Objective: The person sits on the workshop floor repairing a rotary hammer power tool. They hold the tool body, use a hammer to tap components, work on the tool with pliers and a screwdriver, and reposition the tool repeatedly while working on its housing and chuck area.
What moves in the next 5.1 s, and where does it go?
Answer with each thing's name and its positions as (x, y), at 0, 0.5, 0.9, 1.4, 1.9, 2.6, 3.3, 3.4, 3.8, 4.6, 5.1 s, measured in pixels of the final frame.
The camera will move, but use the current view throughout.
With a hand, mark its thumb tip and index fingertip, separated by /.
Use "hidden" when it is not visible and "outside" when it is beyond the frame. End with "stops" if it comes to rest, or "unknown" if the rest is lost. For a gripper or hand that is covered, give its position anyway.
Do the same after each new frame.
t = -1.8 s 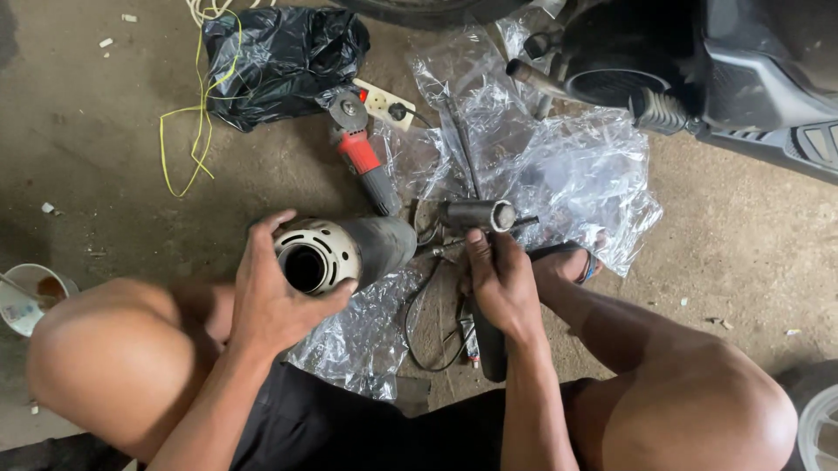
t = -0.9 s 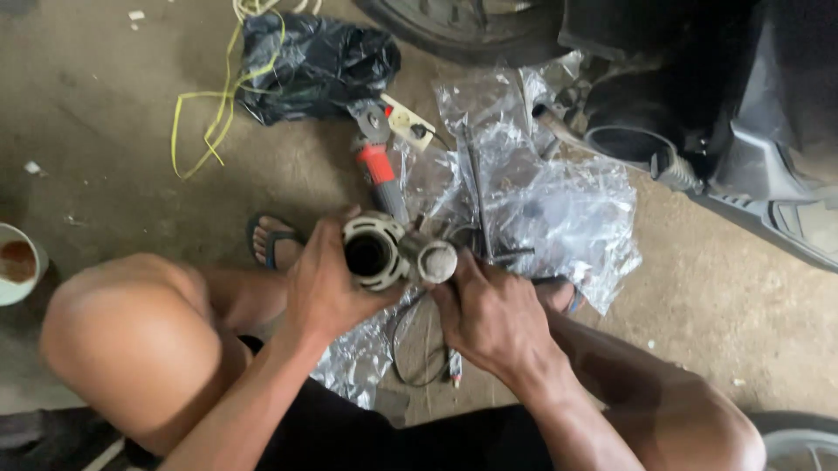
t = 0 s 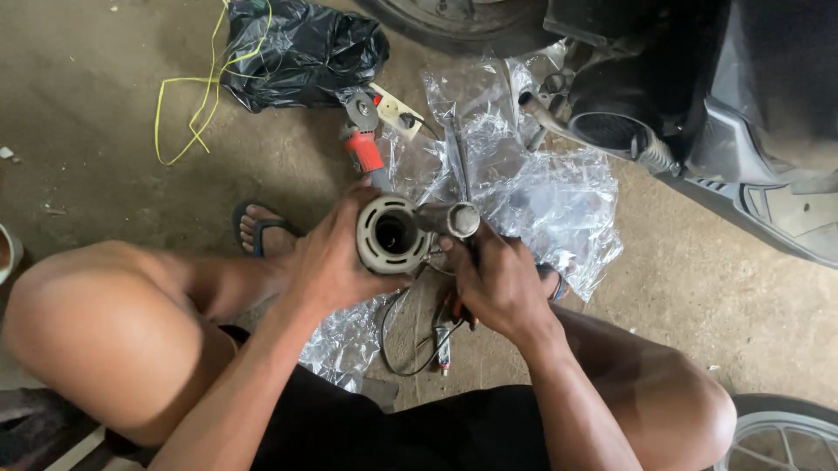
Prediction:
gray cylindrical tool body with slotted cream cap: (392, 235) (416, 224) (419, 229) (417, 233) (406, 243) (405, 253) (395, 211) (398, 197) (402, 192) (385, 197) (416, 223)
steel hammer with black grip: (461, 242) (442, 235) (438, 234) (445, 247) (478, 272) (469, 245) (516, 259) (522, 259) (519, 257) (429, 294) (482, 323)
left hand: (408, 285)/(378, 189) (445, 272)/(406, 182) (449, 272)/(410, 188) (435, 286)/(408, 195) (428, 290)/(382, 195) (414, 303)/(397, 208) (409, 222)/(388, 156) (402, 185)/(380, 135) (399, 168)/(388, 130) (392, 186)/(342, 116) (409, 187)/(380, 129)
right hand: (446, 249)/(460, 255) (474, 227)/(472, 261) (459, 234)/(478, 270) (468, 219)/(465, 257) (464, 238)/(469, 251) (450, 247)/(474, 248) (461, 223)/(469, 238) (466, 216)/(473, 236) (497, 225)/(497, 225) (420, 297)/(424, 298) (488, 244)/(482, 249)

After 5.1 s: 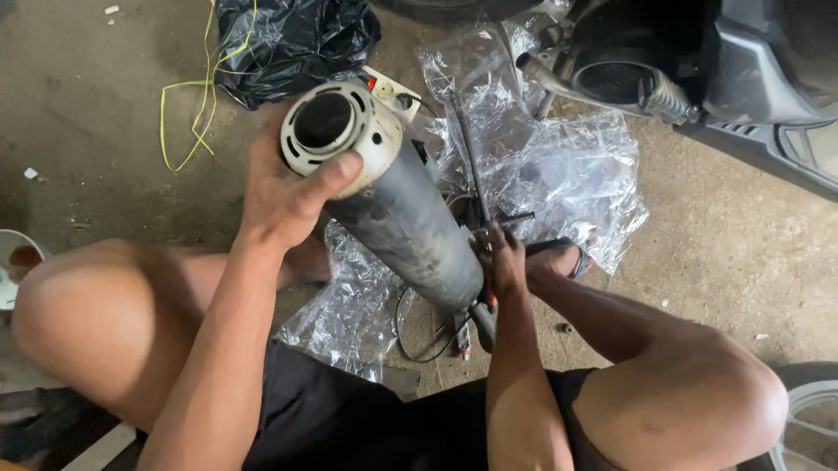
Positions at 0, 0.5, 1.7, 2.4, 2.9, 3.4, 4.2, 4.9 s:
gray cylindrical tool body with slotted cream cap: (390, 203) (384, 245) (389, 250) (392, 245) (390, 246) (399, 244) stops
steel hammer with black grip: (482, 321) (482, 321) (482, 321) (482, 321) (482, 321) (482, 321) (455, 313) (452, 298)
left hand: (374, 163)/(342, 105) (383, 267)/(359, 155) (394, 252)/(407, 208) (404, 243)/(411, 200) (403, 247)/(405, 195) (400, 234)/(382, 173) (403, 229)/(382, 170) (385, 219)/(377, 180)
right hand: (495, 225)/(492, 230) (380, 303)/(416, 191) (358, 282)/(400, 211) (363, 277)/(406, 210) (363, 284)/(402, 213) (423, 254)/(431, 248) (455, 299)/(460, 286) (464, 280)/(467, 288)

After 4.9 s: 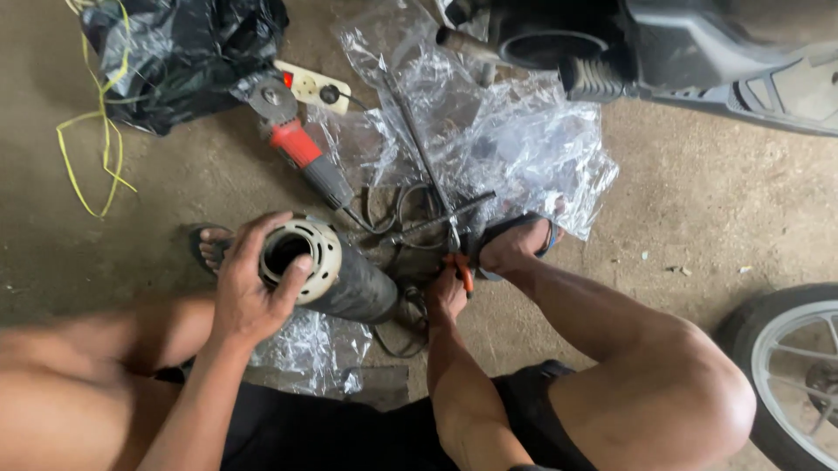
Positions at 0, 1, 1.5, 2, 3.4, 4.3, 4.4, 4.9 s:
gray cylindrical tool body with slotted cream cap: (330, 275) (313, 296) (304, 302) (314, 304) (319, 301) (312, 300) (309, 301) (305, 298)
orange-handled pliers: (458, 264) (453, 232) (452, 230) (460, 259) stops
thin screwdriver with red collar: hidden hidden hidden hidden (405, 289) (389, 300) (412, 273) hidden
left hand: (309, 260)/(290, 216) (324, 325)/(260, 252) (312, 328)/(253, 265) (301, 306)/(266, 252) (300, 286)/(267, 243) (291, 283)/(256, 243) stops
right hand: (439, 266)/(444, 272) (436, 234)/(437, 248) (445, 226)/(441, 226) (392, 266)/(387, 271) (411, 286)/(411, 278) (383, 284)/(382, 284) (397, 273)/(397, 274) (413, 250)/(426, 231)

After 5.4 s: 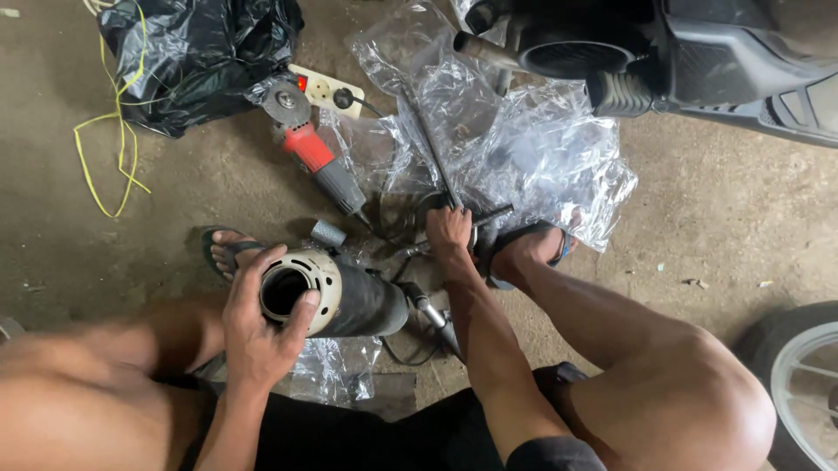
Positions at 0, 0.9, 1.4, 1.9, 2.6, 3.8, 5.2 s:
gray cylindrical tool body with slotted cream cap: (334, 297) (372, 254) (416, 194) (426, 198) (424, 201) (412, 199) (414, 198)
left hand: (310, 297)/(282, 253) (363, 283)/(312, 167) (404, 214)/(363, 132) (420, 213)/(382, 136) (416, 216)/(378, 141) (414, 212)/(365, 142) (414, 213)/(365, 141)
right hand: (435, 219)/(439, 226) (429, 213)/(426, 204) (425, 224)/(429, 217) (430, 225)/(434, 215) (423, 226)/(431, 217) (422, 233)/(427, 227) (423, 228)/(430, 221)

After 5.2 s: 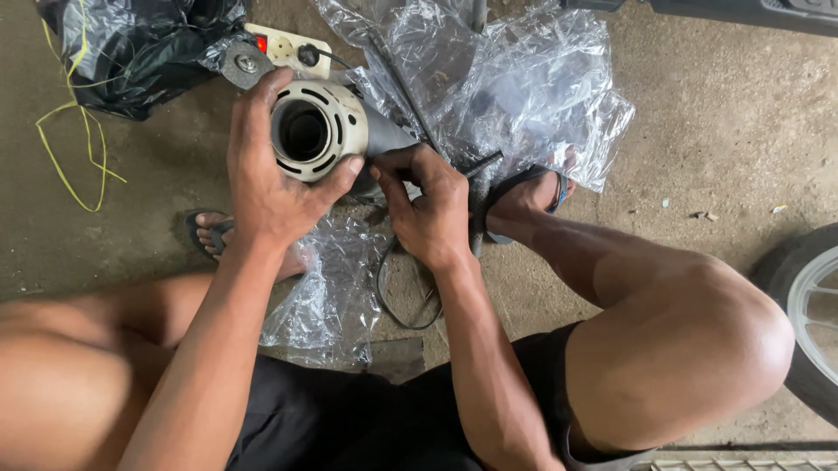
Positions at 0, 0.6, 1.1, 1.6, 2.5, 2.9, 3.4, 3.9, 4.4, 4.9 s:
gray cylindrical tool body with slotted cream cap: (356, 139) (357, 139) (355, 132) (357, 143) (357, 141) (352, 144) (343, 143) (340, 144) (343, 148) (344, 151)
steel hammer with black grip: (463, 276) (463, 276) (463, 276) (463, 276) (435, 234) (446, 214) (426, 210) (417, 223) (428, 220) (417, 261)
left hand: (360, 156)/(286, 74) (353, 172)/(364, 142) (367, 170)/(364, 152) (363, 161)/(360, 155) (367, 166)/(362, 150) (362, 163)/(358, 148) (360, 163)/(357, 150) (365, 160)/(359, 152) (356, 170)/(351, 156) (349, 169)/(343, 158)
right hand: (380, 177)/(385, 167) (370, 166)/(383, 164) (376, 164)/(379, 165) (441, 148)/(436, 141) (423, 227)/(442, 213) (452, 187)/(444, 192) (416, 205)/(432, 176) (404, 215)/(412, 201) (424, 206)/(436, 184) (425, 235)/(429, 231)

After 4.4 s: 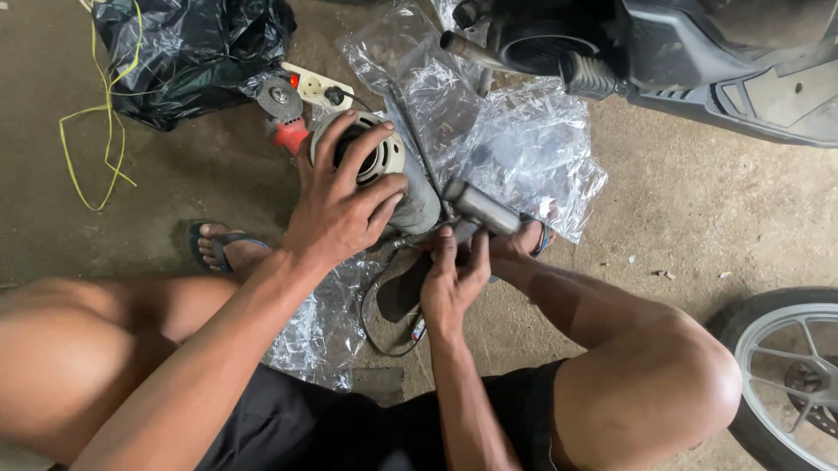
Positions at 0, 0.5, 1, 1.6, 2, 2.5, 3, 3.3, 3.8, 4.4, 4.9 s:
gray cylindrical tool body with slotted cream cap: (388, 175) (389, 177) (392, 178) (384, 180) (375, 178) (368, 166) (372, 171) (374, 172) (365, 168) (392, 176) (376, 174)
steel hammer with black grip: (452, 242) (420, 283) (407, 324) stops
long black-handled screwdriver: hidden hidden hidden hidden hidden hidden hidden hidden hidden (437, 255) (447, 239)
left hand: (394, 195)/(394, 183) (389, 193)/(388, 183) (389, 197)/(392, 186) (380, 205)/(384, 193) (356, 198)/(362, 187) (352, 174)/(354, 173) (344, 177)/(344, 175) (344, 182)/(345, 177) (317, 175)/(319, 162) (360, 174)/(364, 162) (359, 179)/(355, 167)
right hand: (446, 231)/(456, 214) (428, 262)/(430, 259) (416, 286)/(420, 295) (458, 256)/(456, 258) (429, 234)/(430, 226) (420, 252)/(443, 222) (418, 232)/(429, 223) (420, 230)/(431, 224) (412, 240)/(427, 242) (432, 267)/(434, 281) (486, 293)/(491, 264)

